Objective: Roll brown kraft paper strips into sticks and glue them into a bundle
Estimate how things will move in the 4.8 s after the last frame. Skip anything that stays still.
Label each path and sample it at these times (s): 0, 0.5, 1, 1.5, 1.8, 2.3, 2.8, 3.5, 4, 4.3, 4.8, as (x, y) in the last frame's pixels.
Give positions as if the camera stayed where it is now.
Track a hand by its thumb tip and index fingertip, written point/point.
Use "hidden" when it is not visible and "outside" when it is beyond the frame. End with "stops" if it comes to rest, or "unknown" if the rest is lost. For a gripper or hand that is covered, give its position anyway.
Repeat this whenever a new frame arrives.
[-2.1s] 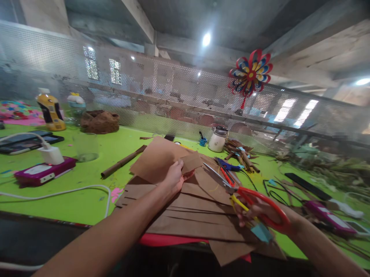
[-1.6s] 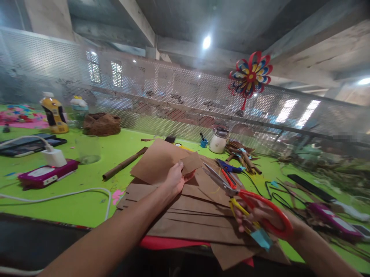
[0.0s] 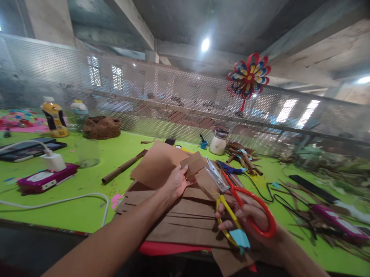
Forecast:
red and yellow handled scissors: (234, 200) (221, 196) (221, 196) (219, 192) (216, 187) (216, 188) (250, 172) (263, 202) stops
small brown kraft paper strip: (194, 164) (193, 164) (194, 165) (195, 165) (196, 166) (195, 166) (196, 168) (198, 171) (201, 173) stops
left hand: (189, 166)/(191, 162) (190, 167)/(191, 163) (190, 167)/(191, 163) (191, 167)/(192, 163) (191, 168)/(193, 163) (191, 168)/(192, 164) (191, 169)/(193, 166) (194, 169)/(195, 166) (198, 169)/(200, 170) (197, 169)/(200, 167) (199, 170)/(202, 171)
right hand: (238, 218)/(224, 201) (224, 181)/(213, 195) (220, 180)/(216, 202) (220, 176)/(212, 197) (218, 171)/(209, 188) (216, 173)/(213, 195) (242, 175)/(246, 172) (242, 187)/(235, 183) (208, 173)/(207, 170) (209, 171)/(206, 177) (212, 170)/(208, 172)

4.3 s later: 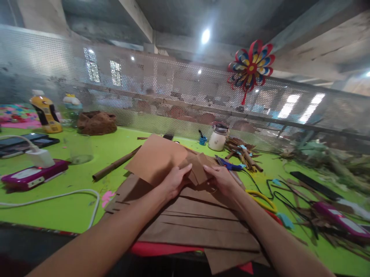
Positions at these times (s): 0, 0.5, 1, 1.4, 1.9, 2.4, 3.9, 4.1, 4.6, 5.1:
small brown kraft paper strip: (199, 170) (199, 172) (193, 178) (197, 189) (200, 176) (201, 177) (203, 189) stops
left hand: (193, 166)/(196, 164) (195, 167)/(198, 168) (197, 172)/(200, 173) (204, 185)/(207, 181) (198, 173)/(203, 169) (198, 173)/(202, 167) (202, 178)/(202, 181) stops
right hand: (205, 168)/(202, 174) (208, 167)/(204, 169) (211, 164)/(212, 161) (203, 173)/(203, 174) (209, 171)/(210, 173) (208, 172)/(207, 168) (206, 178)/(204, 174) (207, 177)/(205, 174) (210, 174)/(205, 172) (204, 176)/(206, 180)

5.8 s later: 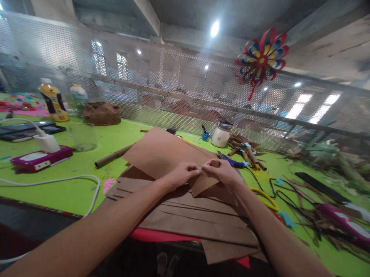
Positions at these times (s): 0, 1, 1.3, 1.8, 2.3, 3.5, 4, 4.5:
small brown kraft paper strip: (203, 183) (202, 183) (202, 184) (204, 183) (201, 185) (206, 181) (209, 177) (210, 177)
right hand: (204, 168)/(205, 169) (203, 168)/(204, 171) (205, 168)/(207, 170) (208, 165)/(210, 170) (206, 165)/(210, 174) (209, 166)/(212, 168) (213, 163)/(215, 165) (213, 163)/(214, 165)

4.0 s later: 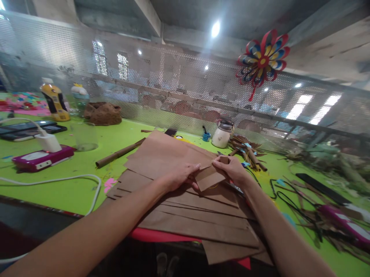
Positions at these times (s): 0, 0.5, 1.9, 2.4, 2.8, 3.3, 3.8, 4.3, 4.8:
small brown kraft paper strip: (209, 178) (210, 178) (205, 184) (208, 179) (208, 177) (209, 172) (206, 177) (201, 178) (196, 185)
left hand: (202, 166)/(208, 176) (205, 174)/(202, 179) (204, 172)/(201, 177) (204, 172)/(201, 176) (202, 171)/(202, 172) (197, 169)/(199, 168) (201, 175)/(203, 172) (198, 160)/(201, 166) (196, 174)/(194, 176)
right hand: (214, 163)/(216, 166) (213, 163)/(215, 165) (206, 170)/(208, 172) (211, 166)/(213, 168) (212, 164)/(214, 166) (217, 159)/(218, 165) (210, 173)/(205, 168) (207, 174)/(208, 176) (202, 179)/(207, 184)

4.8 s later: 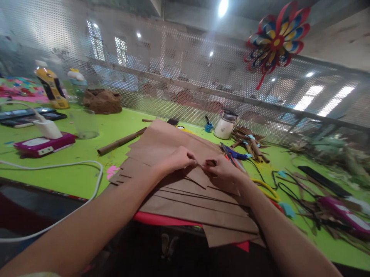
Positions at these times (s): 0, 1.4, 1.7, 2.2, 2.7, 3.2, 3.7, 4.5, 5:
small brown kraft paper strip: (197, 174) (197, 174) (197, 174) (197, 174) (192, 172) (194, 173) (198, 172) (200, 168) (201, 167)
left hand: (197, 164)/(196, 166) (190, 166)/(193, 169) (190, 168)/(193, 171) (191, 168)/(193, 170) (196, 161)/(191, 169) (201, 165)/(190, 169) (202, 165)/(196, 168) stops
right hand: (204, 168)/(208, 173) (208, 172)/(205, 176) (206, 173)/(206, 175) (206, 173)/(207, 174) (205, 170)/(206, 170) (208, 164)/(203, 162) (206, 163)/(205, 166) (209, 161)/(209, 163) (209, 162)/(209, 164)

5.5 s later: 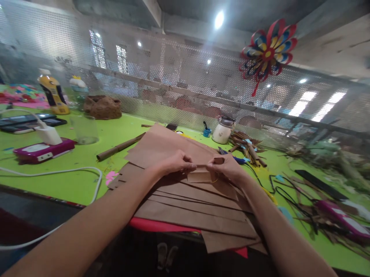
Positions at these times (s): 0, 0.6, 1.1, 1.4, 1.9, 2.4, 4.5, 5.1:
small brown kraft paper strip: (199, 172) (198, 167) (199, 165) (197, 163) (198, 173) (196, 175) (194, 167) (196, 173)
left hand: (198, 168)/(192, 171) (195, 166)/(190, 171) (194, 162)/(192, 162) (198, 157)/(193, 165) (200, 167)/(200, 170) (195, 171)/(188, 176) (198, 167)/(188, 172) (199, 168)/(192, 174)
right hand: (209, 166)/(209, 168) (209, 167)/(210, 168) (210, 167)/(211, 169) (200, 167)/(200, 167) (205, 161)/(200, 155) (205, 174)/(203, 178) (198, 172)/(196, 170) (201, 169)/(199, 171)

